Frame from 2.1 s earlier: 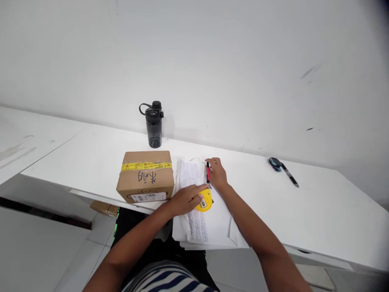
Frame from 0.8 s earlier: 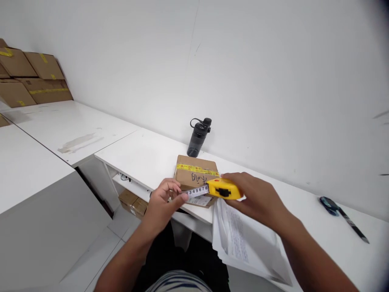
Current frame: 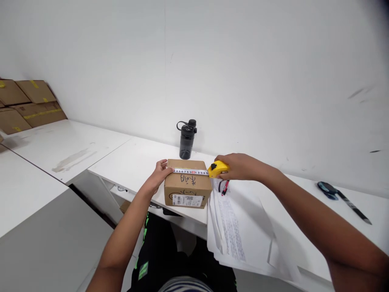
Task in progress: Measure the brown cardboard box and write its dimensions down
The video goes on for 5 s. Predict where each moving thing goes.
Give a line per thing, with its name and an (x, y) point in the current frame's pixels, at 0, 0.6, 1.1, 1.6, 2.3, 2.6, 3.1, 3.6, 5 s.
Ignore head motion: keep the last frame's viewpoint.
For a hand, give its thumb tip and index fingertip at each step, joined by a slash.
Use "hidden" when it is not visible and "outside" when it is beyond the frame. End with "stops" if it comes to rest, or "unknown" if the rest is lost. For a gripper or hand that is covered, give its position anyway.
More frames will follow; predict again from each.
yellow tape measure: (218, 169) (220, 170) (221, 170) (235, 181) (225, 192) (223, 191) (218, 187) stops
right hand: (221, 175)/(220, 169) (221, 177)/(214, 164) (221, 178)/(216, 165) (229, 185)/(234, 173) (222, 196)/(223, 183) (220, 195)/(220, 183) (215, 192)/(215, 180) stops

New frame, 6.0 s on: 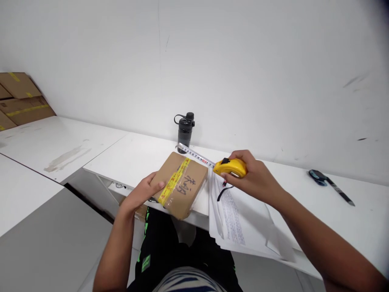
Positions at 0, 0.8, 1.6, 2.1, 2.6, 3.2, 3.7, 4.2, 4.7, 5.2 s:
small brown cardboard box with yellow tape: (180, 184) hidden (178, 178) (179, 178) (175, 174) (183, 156) stops
yellow tape measure: (230, 168) (227, 173) (205, 162) (204, 160) (221, 151) (226, 173) (234, 175) (220, 166) stops
red and black pen: (225, 182) (225, 182) (225, 182) (225, 182) (225, 182) (225, 182) (229, 174) (233, 169) (256, 178) (251, 177)
right hand: (224, 175)/(229, 162) (222, 181)/(223, 168) (205, 169)/(202, 158) (204, 169)/(202, 157) (216, 159)/(219, 144) (240, 164)/(230, 158) (243, 162)/(231, 158) (242, 171)/(237, 168) (241, 165)/(238, 165) (232, 170)/(233, 178)

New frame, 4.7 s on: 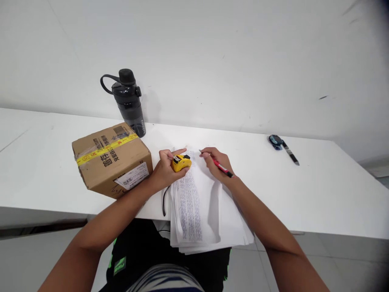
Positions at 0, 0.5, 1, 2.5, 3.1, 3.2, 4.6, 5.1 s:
yellow tape measure: (181, 163) (179, 160) (180, 162) (181, 163) (187, 172) (185, 173) (139, 129) (136, 130)
red and black pen: (220, 167) (215, 163) (214, 164) (215, 163) (217, 168) (208, 169) hidden hidden
left hand: (188, 169)/(172, 160) (186, 166)/(173, 156) (183, 163)/(182, 147) (185, 166)/(184, 152) (188, 179)/(195, 166) (187, 181)/(195, 169) (68, 174)/(66, 194) (68, 171)/(67, 189)
right hand: (204, 154)/(201, 153) (195, 160)/(196, 169) (194, 162)/(196, 170) (196, 161)/(199, 170) (198, 161)/(198, 163) (199, 161)/(198, 157) (145, 132)/(139, 112) (144, 139)/(137, 116)

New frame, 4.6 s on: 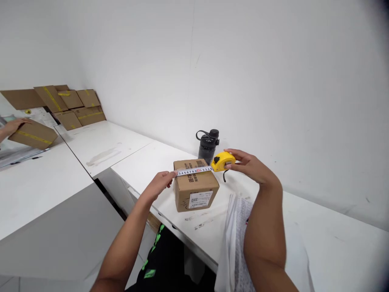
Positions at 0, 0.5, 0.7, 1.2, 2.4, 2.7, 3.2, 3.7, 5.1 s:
small brown cardboard box with yellow tape: (196, 185) (196, 185) (196, 185) (196, 185) (196, 185) (191, 189) (177, 186) hidden (181, 192)
yellow tape measure: (223, 161) (221, 162) (218, 183) (196, 191) (193, 164) (194, 163) (198, 159) (187, 169) (167, 171)
left hand: (177, 172)/(170, 181) (177, 170)/(171, 179) (175, 154)/(172, 163) (194, 158)/(188, 165) (188, 152)/(187, 165) (186, 152)/(186, 165) (160, 164)/(163, 173) unknown
right hand: (226, 164)/(223, 151) (225, 168)/(223, 153) (217, 189)/(216, 166) (193, 194)/(194, 186) (190, 167)/(191, 153) (194, 168)/(193, 150) (198, 166)/(199, 145) (185, 170)/(185, 161) (164, 177)/(164, 166)

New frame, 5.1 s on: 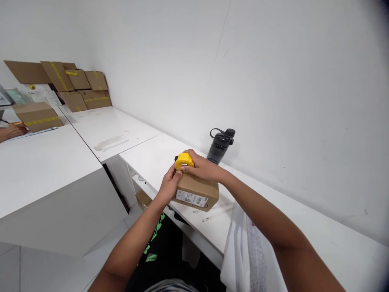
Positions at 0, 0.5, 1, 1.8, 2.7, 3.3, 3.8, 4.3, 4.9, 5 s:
yellow tape measure: (184, 162) (221, 172) (231, 174) (235, 180) (187, 163) (245, 221) (254, 203) stops
red and black pen: (262, 210) (262, 210) (262, 210) (262, 210) (262, 210) (262, 210) (264, 211) (272, 220) (297, 230) (296, 230)
left hand: (183, 169)/(182, 160) (181, 170)/(180, 162) (181, 169)/(182, 164) (181, 170)/(184, 164) (179, 169)/(173, 156) (246, 221)/(241, 207) (257, 202)/(254, 190) (253, 196)/(255, 186) (255, 198)/(257, 189) (255, 198)/(257, 189)
right hand: (183, 167)/(181, 157) (221, 180)/(217, 167) (235, 183)/(228, 169) (235, 189)/(233, 178) (186, 170)/(187, 159) (273, 228)/(251, 211) (275, 212)/(262, 203) (278, 213)/(274, 209) (271, 211)/(271, 223) (270, 211)/(270, 222)

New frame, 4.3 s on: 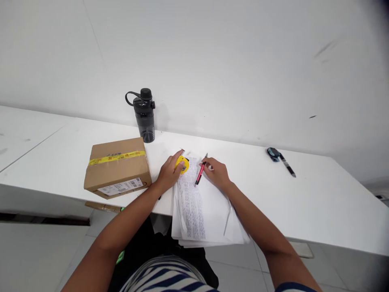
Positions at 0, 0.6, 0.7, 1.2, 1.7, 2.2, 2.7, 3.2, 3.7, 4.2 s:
red and black pen: (201, 170) (215, 170) (214, 169) (215, 169) (215, 169) (215, 169) (215, 168) (215, 168) (216, 169) (221, 170)
right hand: (202, 164)/(200, 162) (197, 166)/(200, 174) (197, 166)/(199, 174) (198, 166)/(200, 175) (198, 166)/(201, 175) (199, 166)/(201, 175) (199, 166)/(202, 175) (199, 165)/(202, 175) (200, 164)/(201, 173) (208, 160)/(207, 162)

